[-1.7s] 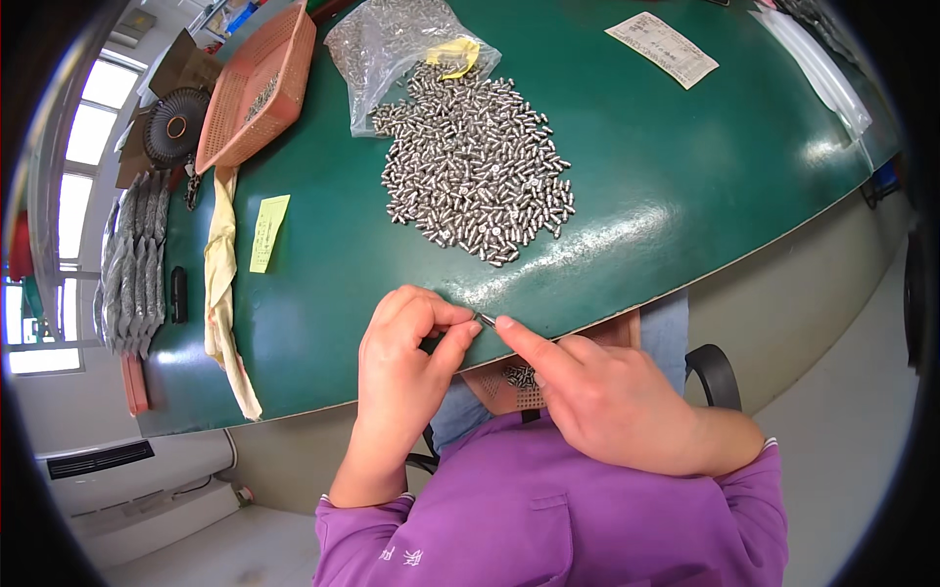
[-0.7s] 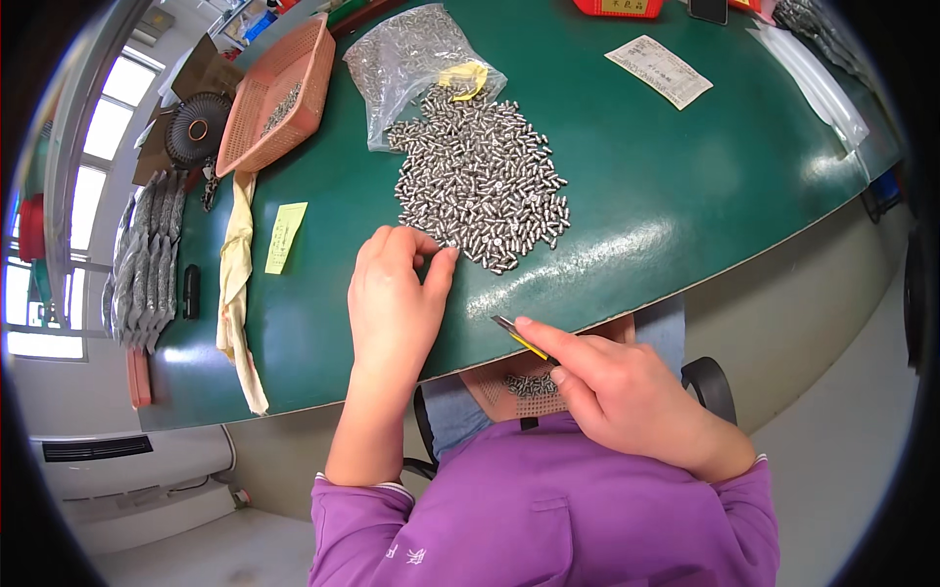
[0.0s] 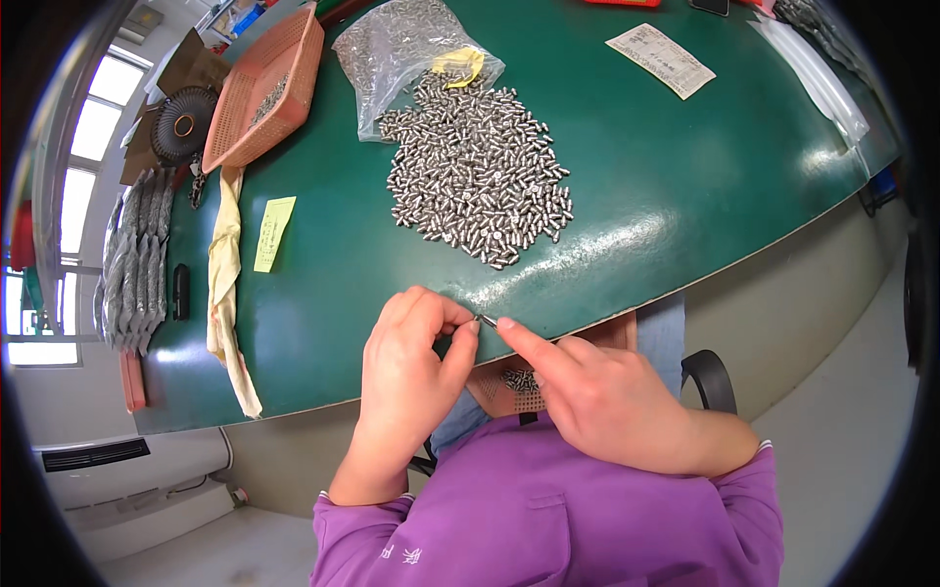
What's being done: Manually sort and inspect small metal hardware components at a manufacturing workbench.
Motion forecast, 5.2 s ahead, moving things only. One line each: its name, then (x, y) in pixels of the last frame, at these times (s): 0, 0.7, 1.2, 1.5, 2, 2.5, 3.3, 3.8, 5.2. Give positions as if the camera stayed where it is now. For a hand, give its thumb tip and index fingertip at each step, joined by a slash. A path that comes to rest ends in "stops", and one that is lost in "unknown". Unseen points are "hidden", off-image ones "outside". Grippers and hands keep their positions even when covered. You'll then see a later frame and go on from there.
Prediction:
yellow utility knife: (493, 323) (495, 323) (527, 331) (523, 339) (497, 323) (493, 322) (509, 323) (500, 324) (689, 325)
small metal pin: hidden hidden hidden (434, 238) (481, 318) (480, 318) hidden hidden hidden
small metal pin: hidden hidden hidden hidden hidden (425, 246) (462, 304) (485, 318) hidden
left hand: (466, 329)/(455, 327) (471, 328)/(458, 329) (428, 271)/(423, 262) (421, 247)/(414, 246) (469, 327)/(460, 326) (469, 325)/(460, 326) (451, 311)/(440, 308) (468, 324)/(459, 329) (425, 327)/(424, 329)
right hand: (549, 387)/(508, 321) (553, 392)/(511, 320) (560, 371)/(526, 307) (561, 373)/(520, 319) (555, 387)/(514, 321) (553, 388)/(508, 321) (561, 377)/(522, 314) (556, 394)/(518, 321) (653, 340)/(670, 323)

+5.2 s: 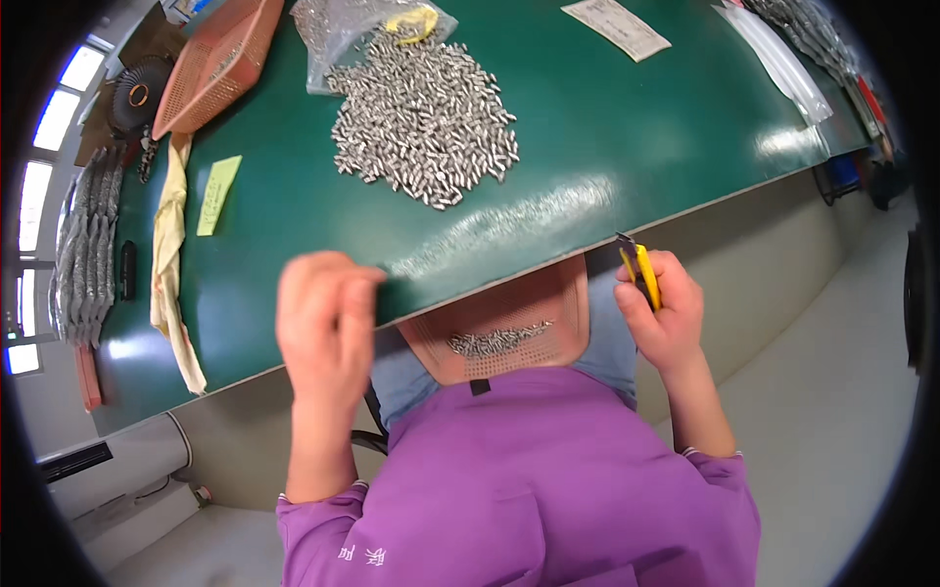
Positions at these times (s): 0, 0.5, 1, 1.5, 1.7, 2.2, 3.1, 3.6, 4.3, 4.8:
yellow utility knife: (643, 273) (590, 286) (595, 287) (593, 290) (598, 288) (676, 276) (477, 266) (456, 270) (509, 265) (512, 276)
small metal pin: hidden hidden hidden hidden hidden (332, 194) (432, 262) (438, 268) hidden hidden
left hand: (367, 274)/(366, 278) (329, 250)/(322, 225) (351, 248)/(342, 228) (360, 254)/(347, 238) (343, 240)/(334, 224) (326, 207)/(322, 192) (420, 273)/(412, 264) (423, 278)/(418, 271) (354, 243)/(358, 219) (329, 164)/(327, 154)
right hand: (606, 288)/(623, 271) (565, 303)/(582, 283) (565, 301)/(587, 294) (561, 301)/(582, 291) (565, 293)/(584, 292) (643, 279)/(647, 265) (536, 328)/(490, 256) (516, 337)/(471, 259) (538, 311)/(502, 235) (538, 313)/(506, 243)

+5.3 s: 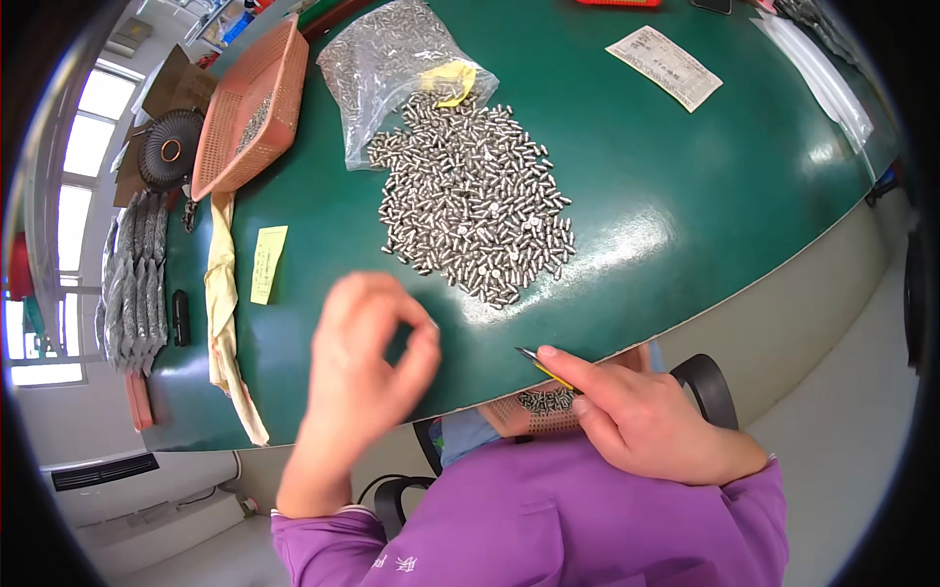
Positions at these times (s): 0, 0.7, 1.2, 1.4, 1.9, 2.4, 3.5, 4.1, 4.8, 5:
yellow utility knife: (549, 371) (509, 367) (515, 368) (511, 369) (507, 362) (549, 366) (509, 365) (505, 363) (556, 363) (553, 362)
small metal pin: (436, 329) (490, 360) (490, 357) (489, 356) (492, 357) hidden hidden hidden hidden hidden
left hand: (421, 330)/(412, 323) (477, 373)/(474, 371) (484, 372)/(479, 372) (484, 373)/(479, 372) (484, 370)/(479, 370) (485, 402)/(482, 391) (482, 369)/(473, 364) (484, 373)/(475, 370) (495, 323)/(486, 314) (479, 322)/(470, 313)
right hand: (586, 402)/(548, 351) (549, 418)/(525, 369) (557, 419)/(529, 370) (551, 420)/(525, 372) (551, 417)/(524, 362) (575, 400)/(543, 344) (559, 416)/(525, 361) (548, 420)/(523, 361) (581, 396)/(554, 335) (580, 396)/(552, 335)

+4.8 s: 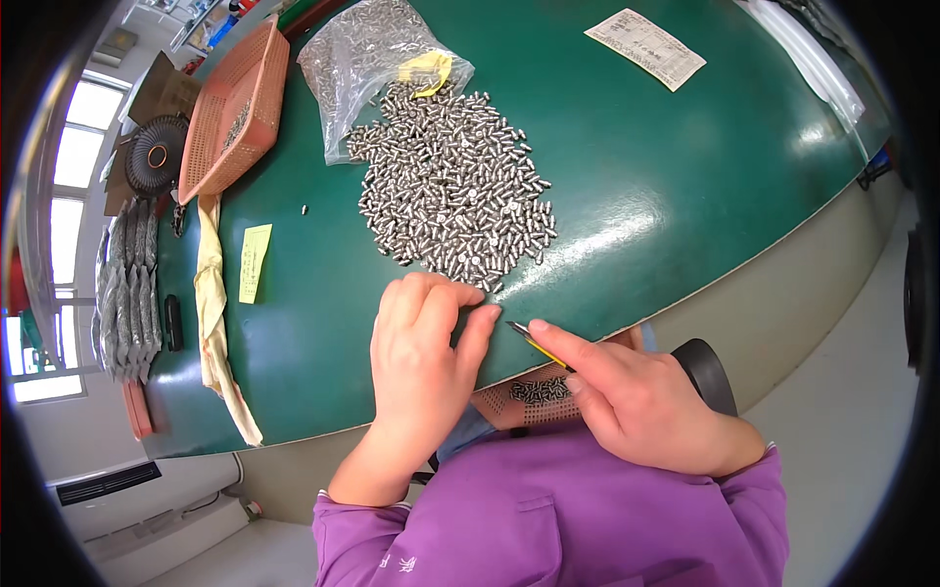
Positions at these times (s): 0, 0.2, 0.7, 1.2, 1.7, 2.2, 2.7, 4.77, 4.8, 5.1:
yellow utility knife: (543, 349) (540, 348) (560, 347) (564, 348) (547, 355) (517, 340) (511, 345) (514, 335) stops
small metal pin: (304, 210) (304, 210) (252, 209) (308, 237) (509, 335) (509, 329) stops
left hand: (481, 310)/(471, 301) (465, 310)/(455, 300) (247, 217)/(245, 182) (249, 214)/(247, 205) (492, 349)/(494, 328) (483, 350)/(483, 341) (488, 355)/(483, 346) (490, 348)/(469, 284) stops
right hand: (571, 383)/(539, 320) (569, 383)/(537, 320) (591, 376)/(553, 315) (589, 379)/(556, 320) (583, 393)/(548, 323) (563, 398)/(542, 339) (570, 396)/(526, 345) (557, 395)/(538, 331) (556, 392)/(538, 328) (551, 398)/(535, 334)

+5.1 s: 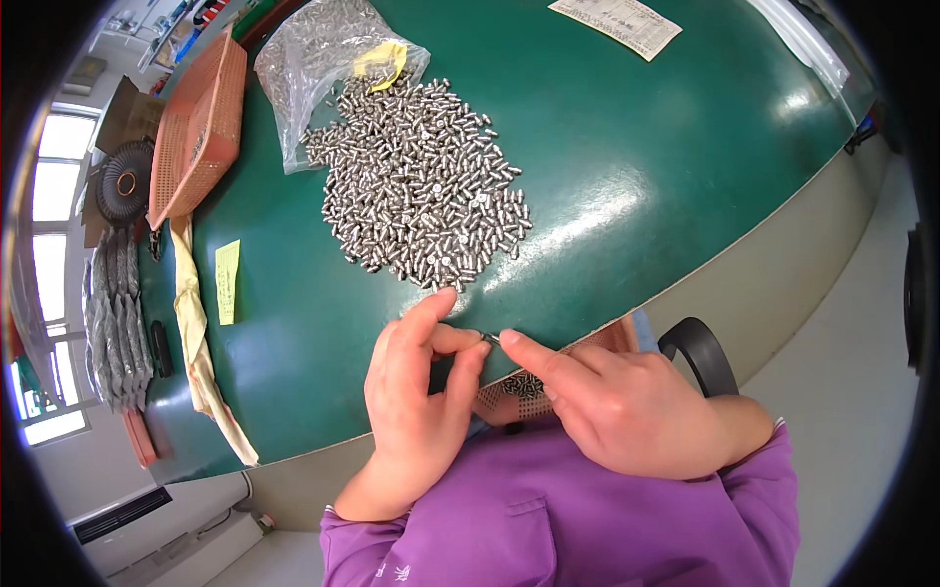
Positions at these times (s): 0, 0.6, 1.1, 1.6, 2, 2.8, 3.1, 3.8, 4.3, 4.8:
yellow utility knife: (496, 339) (533, 351) (513, 335) (510, 334) (494, 336) (546, 343) (518, 341) (485, 336) (486, 336) (479, 336)
small metal pin: hidden (448, 299) (451, 300) (477, 329) (481, 334) hidden hidden hidden hidden hidden
small metal pin: hidden hidden hidden hidden hidden hidden (438, 289) (472, 336) stops
left hand: (472, 349)/(445, 292) (440, 332)/(435, 307) (450, 313)/(440, 304) (465, 337)/(467, 321) (465, 345)/(436, 284) (480, 368)/(480, 334) (434, 299)/(426, 295) (458, 347)/(452, 344) stops
right hand: (541, 399)/(518, 334) (578, 383)/(527, 330) (574, 377)/(521, 327) (579, 384)/(524, 332) (541, 395)/(515, 328) (575, 383)/(540, 316) (572, 377)/(524, 322) (518, 401)/(499, 334) (520, 400)/(502, 329) (531, 403)/(498, 335)

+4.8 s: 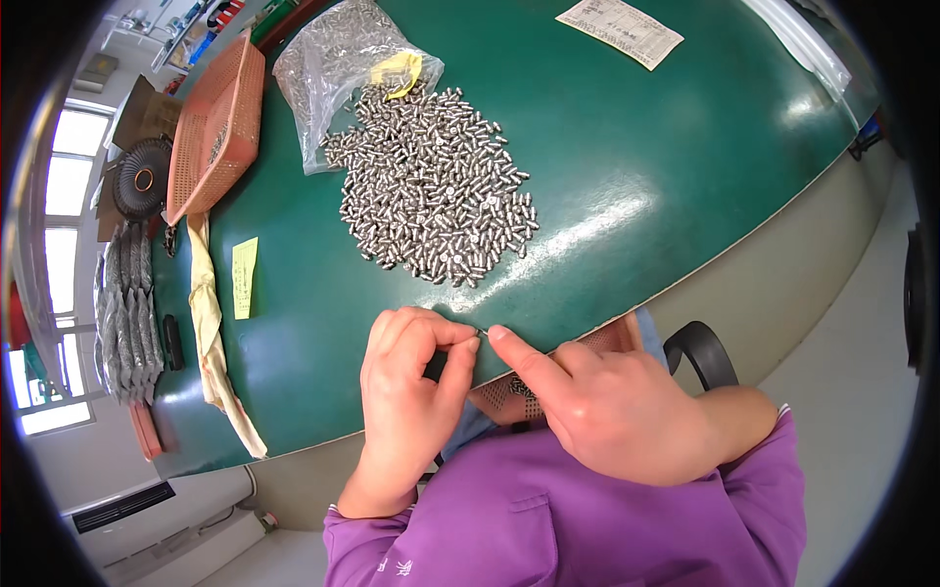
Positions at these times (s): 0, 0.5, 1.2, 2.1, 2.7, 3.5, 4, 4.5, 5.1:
yellow utility knife: (486, 333) (510, 332) (497, 328) (510, 328) (500, 330) (497, 330) (493, 327) (533, 338) (504, 328)
small metal pin: hidden (457, 284) (486, 327) hidden hidden hidden hidden hidden hidden
small metal pin: hidden hidden hidden (469, 296) (484, 326) (483, 327) (485, 326) hidden hidden
small metal pin: hidden hidden hidden hidden hidden hidden hidden (475, 284) (488, 327)
left hand: (465, 343)/(460, 341) (447, 294)/(440, 287) (475, 338)/(464, 340) (456, 306)/(452, 302) (462, 335)/(453, 296) (462, 338)/(453, 294) (472, 340)/(460, 302) (464, 296)/(455, 288) (469, 336)/(461, 290)
right hand: (535, 399)/(505, 332) (567, 379)/(521, 324) (522, 393)/(513, 327) (568, 376)/(523, 321) (546, 390)/(515, 324) (546, 389)/(512, 325) (533, 397)/(510, 326) (566, 376)/(529, 308) (563, 375)/(517, 322)

